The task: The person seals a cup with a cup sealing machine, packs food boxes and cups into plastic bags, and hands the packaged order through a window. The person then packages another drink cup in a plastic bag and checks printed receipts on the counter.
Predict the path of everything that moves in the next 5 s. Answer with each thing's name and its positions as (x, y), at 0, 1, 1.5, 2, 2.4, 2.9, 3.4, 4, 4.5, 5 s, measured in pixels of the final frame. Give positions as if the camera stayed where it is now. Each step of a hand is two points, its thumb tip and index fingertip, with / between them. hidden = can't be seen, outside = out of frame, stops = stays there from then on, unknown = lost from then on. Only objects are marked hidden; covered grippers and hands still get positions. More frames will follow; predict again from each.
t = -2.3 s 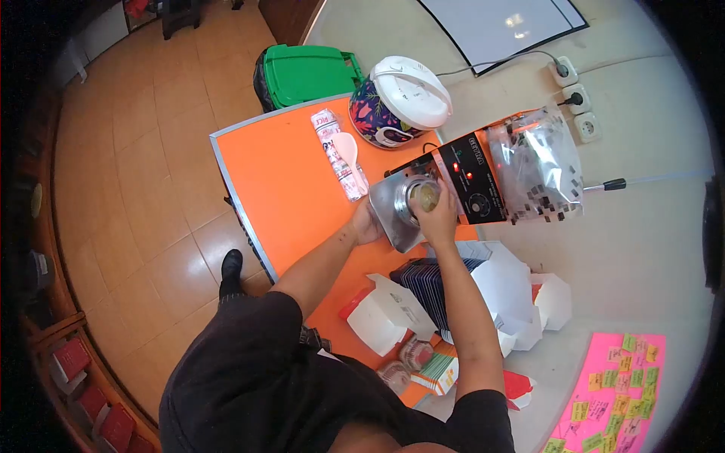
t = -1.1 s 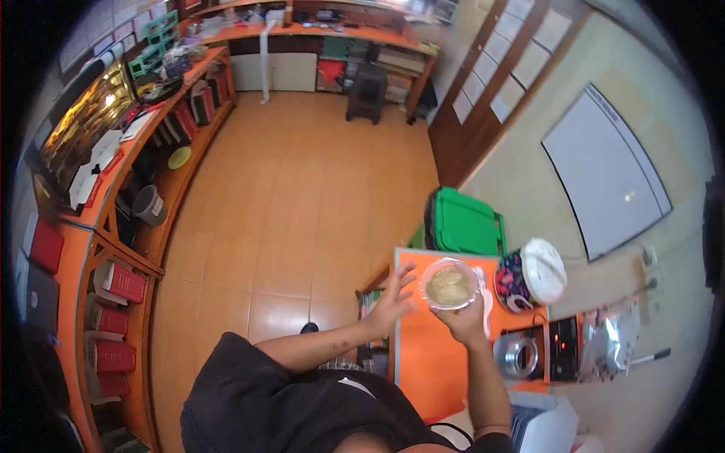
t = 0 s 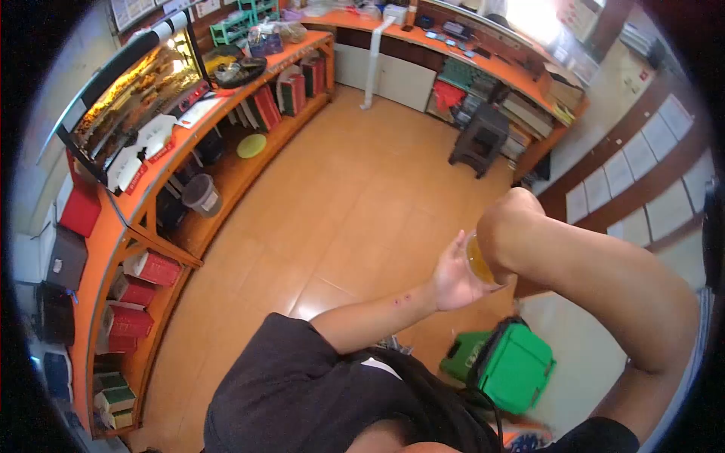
sealed plastic cup of yellow drink: (481, 260) (421, 81) (349, 59) (284, 43) (266, 47) stops
blue-printed pack of plastic bags: hidden hidden (235, 49) (235, 49) (235, 49) (234, 52) (246, 33) (267, 15) (270, 24) (266, 42)
left hand: (462, 228)/(500, 233) (382, 104)/(388, 113) (313, 112)/(313, 119) (293, 45)/(291, 48) (276, 38)/(272, 39) (270, 34)/(268, 35) (259, 25)/(258, 25) (271, 5)/(265, 7) (268, 13)/(261, 15) (263, 33)/(248, 38)
right hand: (512, 279)/(510, 252) (420, 93)/(419, 85) (349, 65)/(347, 58) (284, 39)/(280, 40) (301, 32)/(297, 37) (245, 39)/(245, 40) (250, 16)/(249, 17) outside/(262, 1) outside/(262, 3) (274, 20)/(273, 23)

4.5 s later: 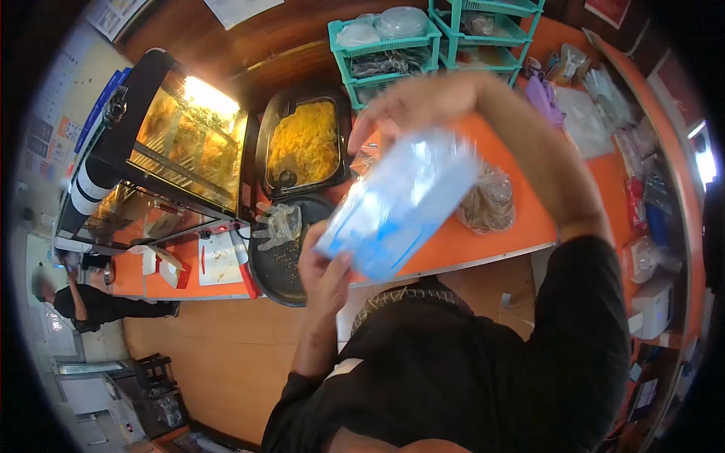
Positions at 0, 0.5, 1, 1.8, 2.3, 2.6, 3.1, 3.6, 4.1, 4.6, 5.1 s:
blue-printed pack of plastic bags: (399, 206) (342, 270) (340, 287) (332, 267) (346, 227) (367, 210) (390, 208) (392, 222) (368, 217) (362, 209) (386, 199)
left hand: (347, 252)/(331, 224) (311, 292)/(274, 269) (371, 336)/(285, 270) (356, 269)/(306, 241) (398, 219)/(340, 203) (426, 193)/(376, 173) (442, 198)/(392, 166) (425, 209)/(402, 192) (384, 227)/(364, 213) (375, 218)/(351, 203) (406, 198)/(367, 163)
right hand: (377, 138)/(360, 155) (372, 268)/(369, 265) (329, 293)/(344, 282) (367, 248)/(369, 238) (425, 193)/(427, 189) (447, 182)/(442, 174) (458, 166)/(456, 158) (418, 190)/(408, 175) (373, 178)/(367, 141) (379, 127)/(380, 106) (391, 171)/(391, 174)

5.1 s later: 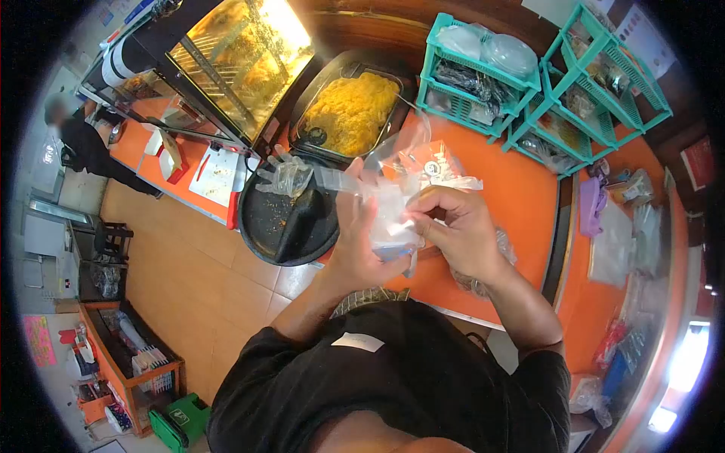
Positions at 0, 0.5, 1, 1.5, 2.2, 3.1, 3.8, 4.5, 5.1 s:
blue-printed pack of plastic bags: (392, 223) (414, 228) (429, 235) (424, 244) (462, 247) (473, 273) (475, 366) (544, 435) (550, 429)
left hand: (409, 244)/(389, 198) (417, 244)/(416, 222) (423, 249)/(435, 230) (428, 252)/(404, 229) (434, 260)/(436, 239) (448, 291)/(462, 272) (454, 367)/(473, 351) (527, 439)/(534, 431) (538, 434)/(544, 426)
right hand: (409, 215)/(407, 217) (449, 206)/(452, 197) (467, 213)/(465, 217) (432, 245)/(437, 227) (652, 205)/(641, 191) (493, 279)/(491, 278) (515, 372)/(516, 371) (571, 432)/(569, 430) (594, 426)/(589, 424)

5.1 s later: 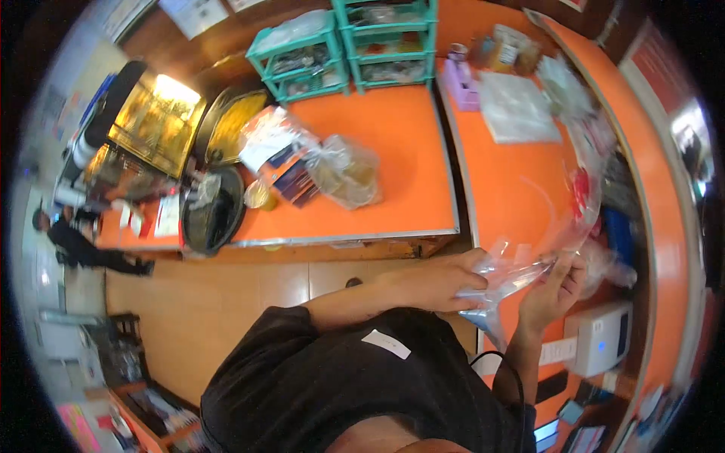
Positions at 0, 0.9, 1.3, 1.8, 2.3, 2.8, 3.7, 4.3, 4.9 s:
blue-printed pack of plastic bags: (487, 292) (236, 214) (219, 202) (254, 174) (260, 182) (195, 100) (302, 86) stops
white paper order receipt: (266, 140) (261, 150) (266, 125) (261, 136) (265, 139) (263, 140) (263, 140) (267, 138) (263, 149)
left hand: (475, 308)/(482, 296) (240, 228)/(236, 225) (216, 222)/(214, 215) (256, 175)/(258, 171) (261, 183)/(264, 179) (188, 94)/(185, 91) (290, 103)/(293, 103) (277, 123)/(287, 110) (269, 126)/(273, 122)
right hand: (566, 258)/(556, 261) (283, 139)/(280, 131) (281, 127)/(288, 131) (278, 125)/(283, 130) (279, 124)/(283, 128) (295, 129)/(304, 121) (303, 157)/(314, 138) (318, 143)/(322, 138) (320, 144)/(322, 140)

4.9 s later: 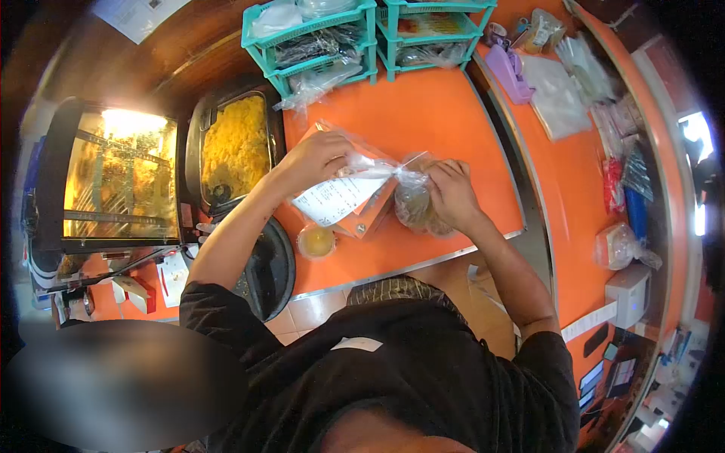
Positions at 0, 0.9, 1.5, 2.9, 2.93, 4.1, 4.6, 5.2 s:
plastic bag of orange and navy food boxes: (343, 185) (389, 171) (665, 154) (688, 167) (689, 166) (694, 161) stops
clear plastic bag of drink cups: (424, 199) (477, 184) (686, 201) (698, 217) (698, 217) hidden hidden hidden
white paper order receipt: (338, 196) (383, 177) hidden hidden hidden hidden hidden hidden
left hand: (346, 163)/(350, 155) (403, 143)/(400, 128) unknown
right hand: (430, 182)/(429, 176) (501, 168)/(496, 159) unknown

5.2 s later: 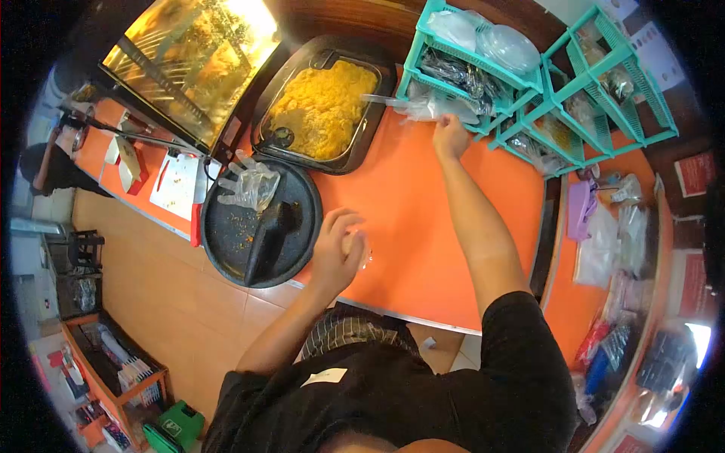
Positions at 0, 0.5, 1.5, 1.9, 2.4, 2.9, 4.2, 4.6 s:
blue-printed pack of plastic bags: (433, 108) (450, 106) stops
single clear plastic bag: hidden hidden (475, 197) (496, 259) (474, 357) (397, 407) (255, 407) (236, 408)
left hand: (364, 236)/(361, 222) (442, 131)/(442, 119) (437, 106)/(432, 101) (506, 262)/(504, 245) (481, 347)/(476, 339) (395, 416)/(385, 399) (242, 410)/(236, 402) (228, 402)/(231, 399)
right hand: (437, 121)/(445, 118) (471, 108)/(469, 104) (547, 196)/(552, 202) (509, 257)/(521, 228) (487, 349)/(484, 346) (399, 395)/(395, 388) (255, 401)/(255, 400) (235, 406)/(232, 400)

